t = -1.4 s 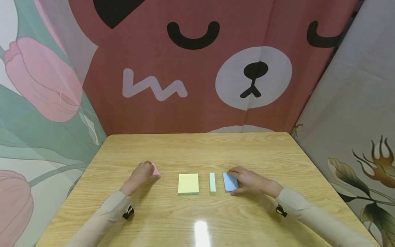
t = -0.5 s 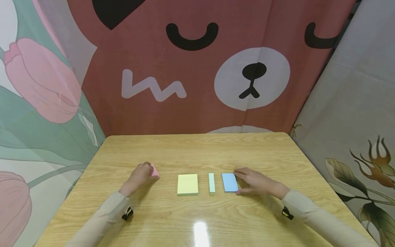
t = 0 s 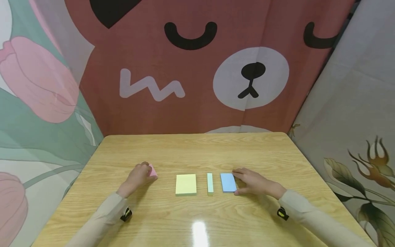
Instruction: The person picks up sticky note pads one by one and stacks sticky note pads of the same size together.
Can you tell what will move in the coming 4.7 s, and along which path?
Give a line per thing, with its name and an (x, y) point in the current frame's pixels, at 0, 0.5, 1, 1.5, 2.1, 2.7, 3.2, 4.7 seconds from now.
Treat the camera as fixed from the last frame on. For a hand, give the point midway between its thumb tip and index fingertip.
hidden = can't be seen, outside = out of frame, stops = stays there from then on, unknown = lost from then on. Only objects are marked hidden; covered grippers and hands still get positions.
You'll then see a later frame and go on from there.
pink sticky note pad: (151, 172) (151, 172) (151, 172) (151, 172) (151, 172) (151, 172) (151, 172) (157, 163)
left hand: (154, 178) (154, 178) (154, 179) (154, 179) (154, 178) (154, 176) (155, 174) (160, 164)

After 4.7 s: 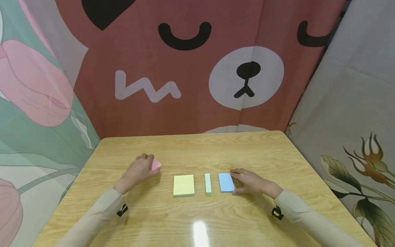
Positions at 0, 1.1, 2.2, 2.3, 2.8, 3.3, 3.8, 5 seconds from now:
pink sticky note pad: (154, 165) (171, 163) (188, 163) (189, 163) (197, 164) (205, 166) (212, 167) (226, 175)
left hand: (157, 166) (175, 163) (191, 164) (192, 164) (201, 165) (208, 167) (216, 169) (229, 177)

